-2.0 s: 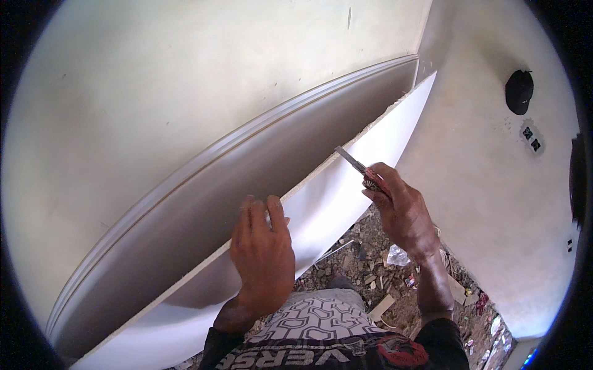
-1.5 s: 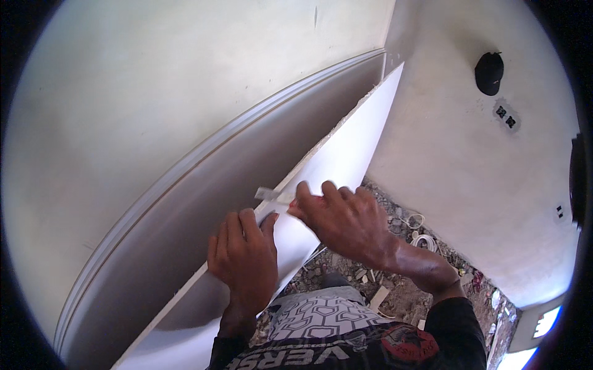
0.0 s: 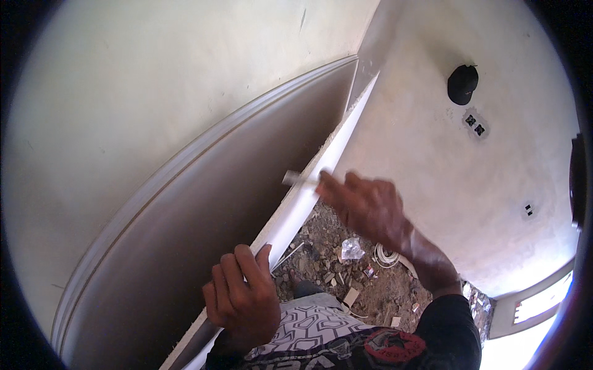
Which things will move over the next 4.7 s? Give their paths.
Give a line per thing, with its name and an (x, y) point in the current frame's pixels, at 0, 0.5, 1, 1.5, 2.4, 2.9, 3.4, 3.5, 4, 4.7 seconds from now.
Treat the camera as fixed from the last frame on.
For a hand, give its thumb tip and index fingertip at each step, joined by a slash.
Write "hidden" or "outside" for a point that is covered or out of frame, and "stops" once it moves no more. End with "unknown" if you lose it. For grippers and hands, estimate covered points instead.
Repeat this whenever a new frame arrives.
white drywall sheet: (284, 225) (294, 215) (309, 209) (308, 199) (322, 185) (321, 177) (339, 159) (333, 160) (310, 176) (353, 134)
red utility knife: (314, 185) (330, 159) (355, 134) (337, 146) (373, 105) (359, 94) (378, 74) (361, 88) (353, 96) (362, 112)
left hand: (262, 252)/(240, 251) (259, 252)/(237, 253) (265, 255)/(241, 255) (265, 257)/(240, 259) (270, 253)/(242, 257) (261, 252)/(229, 257) (211, 272)/(177, 274) (210, 272)/(171, 275) (316, 153)/(299, 136) (343, 133)/(335, 132)
right hand: (324, 198)/(328, 177) (339, 167)/(345, 155) (355, 145)/(360, 139) (354, 145)/(354, 132) (375, 111)/(376, 107) (350, 99)/(355, 101) (367, 78)/(366, 81) (355, 95)/(351, 91) (348, 101)/(346, 98) (365, 119)/(366, 111)

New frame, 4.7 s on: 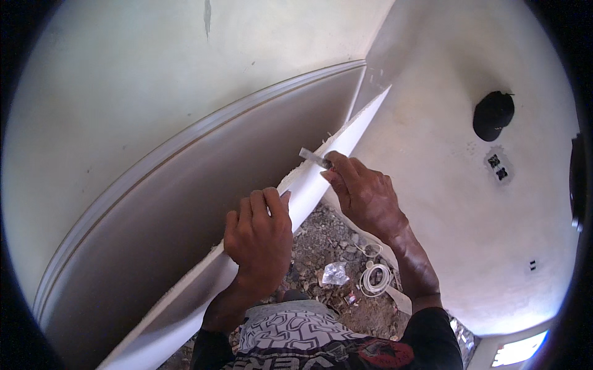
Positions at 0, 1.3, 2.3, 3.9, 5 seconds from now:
white drywall sheet: (298, 202) (226, 254) (289, 192) (306, 189) (346, 158)
red utility knife: (325, 164) (323, 161) (336, 146) (388, 104) (374, 107)
left hand: (285, 199)/(268, 199) (279, 197)/(267, 200) (283, 205)/(268, 197) (285, 219)/(268, 206) (326, 152)/(313, 153)
right hand: (326, 178)/(334, 161) (322, 176)/(336, 171) (344, 150)/(355, 152) (389, 106)/(396, 115) (377, 111)/(380, 117)

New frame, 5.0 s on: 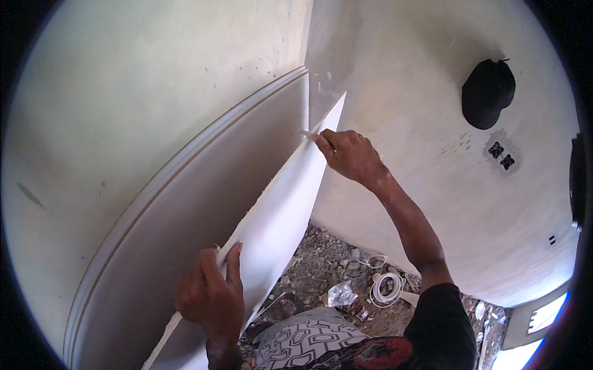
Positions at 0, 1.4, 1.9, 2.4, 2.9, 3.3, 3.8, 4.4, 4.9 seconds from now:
white drywall sheet: (261, 250) (263, 248) (260, 246) (256, 242) (249, 243) (250, 242) (207, 321) (209, 323) outside
red utility knife: (315, 138) (352, 139) (347, 127) (335, 134) (337, 143) (323, 160) (324, 195) (292, 172) (314, 165)
left hand: (233, 249)/(212, 260) (241, 254)/(217, 261) (246, 251)/(222, 260) (247, 253)/(224, 261) (246, 250)/(229, 257) (237, 254)/(231, 259) (240, 267)/(226, 256) (259, 284)/(227, 255) outside
right hand: (319, 144)/(328, 148) (336, 110)/(342, 127) (329, 115)/(337, 129) (320, 129)/(329, 144) (319, 137)/(328, 154) (302, 155)/(313, 171) (288, 176)/(300, 193) (268, 165)/(278, 171) (303, 155)/(296, 146)

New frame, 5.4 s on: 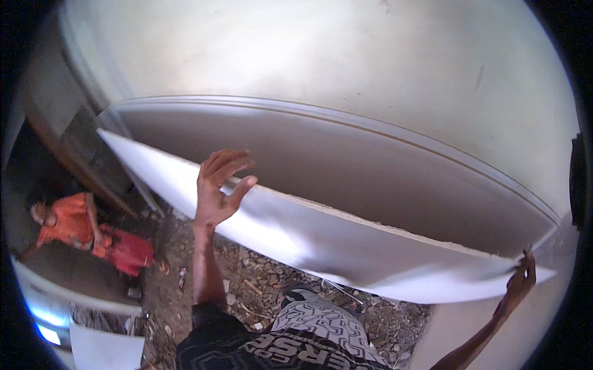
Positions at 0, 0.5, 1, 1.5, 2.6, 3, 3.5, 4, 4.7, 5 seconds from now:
white drywall sheet: (320, 236) (359, 240) (360, 235) (364, 235) (356, 232) (348, 225) (330, 221) (316, 222) (299, 222) (290, 218)
red utility knife: (522, 268) (495, 298) (504, 266) (513, 268) (493, 271) (493, 260) (482, 263) (452, 264) (439, 262) (429, 257)
left hand: (256, 180)/(248, 164) (265, 193)/(247, 172) (270, 196)/(249, 175) (269, 202)/(247, 181) (267, 200)/(245, 180) (268, 200)/(247, 182) (267, 203)/(247, 185) (266, 207)/(246, 188) (269, 209)/(250, 191) (271, 210)/(251, 193)
right hand: (527, 259)/(529, 250) (518, 258)/(509, 261) (510, 248)/(502, 265) (514, 253)/(506, 270) (498, 252)/(488, 271) (493, 249)/(482, 270) (480, 249)/(469, 271) (452, 250)/(440, 275) (434, 244)/(424, 272) (424, 245)/(412, 270)

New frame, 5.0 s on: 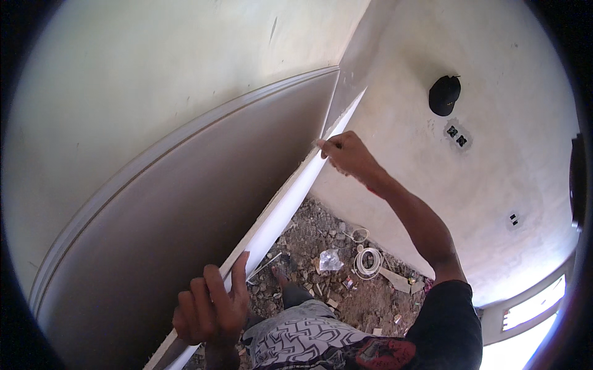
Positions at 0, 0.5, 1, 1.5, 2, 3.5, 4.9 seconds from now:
white drywall sheet: (265, 231) (256, 244) (253, 262) (235, 277) (180, 356) outside outside
red utility knife: (329, 146) (303, 181) (331, 208) (297, 188) (285, 186) (255, 244) (184, 343)
left hand: (240, 256)/(211, 272) (240, 255)/(209, 267) (237, 266)/(213, 265) (226, 325)/(194, 302) unknown
right hand: (320, 145)/(328, 164) (287, 174)/(299, 192) (292, 175)/(303, 196) (271, 172)/(277, 172) (268, 183)/(284, 196) (239, 234)/(264, 265) (167, 333)/(208, 358)

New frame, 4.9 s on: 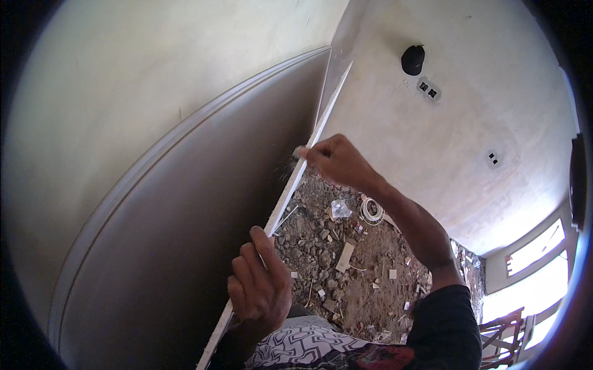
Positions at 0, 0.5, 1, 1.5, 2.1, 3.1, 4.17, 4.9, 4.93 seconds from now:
white drywall sheet: (275, 217) (278, 218) (281, 219) (285, 224) (267, 302) outside outside outside outside
red utility knife: (309, 154) (305, 164) (302, 179) (307, 139) (334, 141) (265, 241) (243, 299) (215, 348) (214, 354)
left hand: (262, 236)/(251, 234) (263, 241)/(262, 238) (268, 243)/(266, 241) (282, 253)/(271, 238) outside outside outside outside outside
right hand: (301, 145)/(321, 166) (297, 160)/(318, 183) (293, 174)/(317, 199) (303, 135)/(308, 148) (325, 141)/(322, 145) (253, 239)/(280, 259) (238, 291)/(281, 311) (204, 345)/(244, 364) (200, 355)/(241, 369)

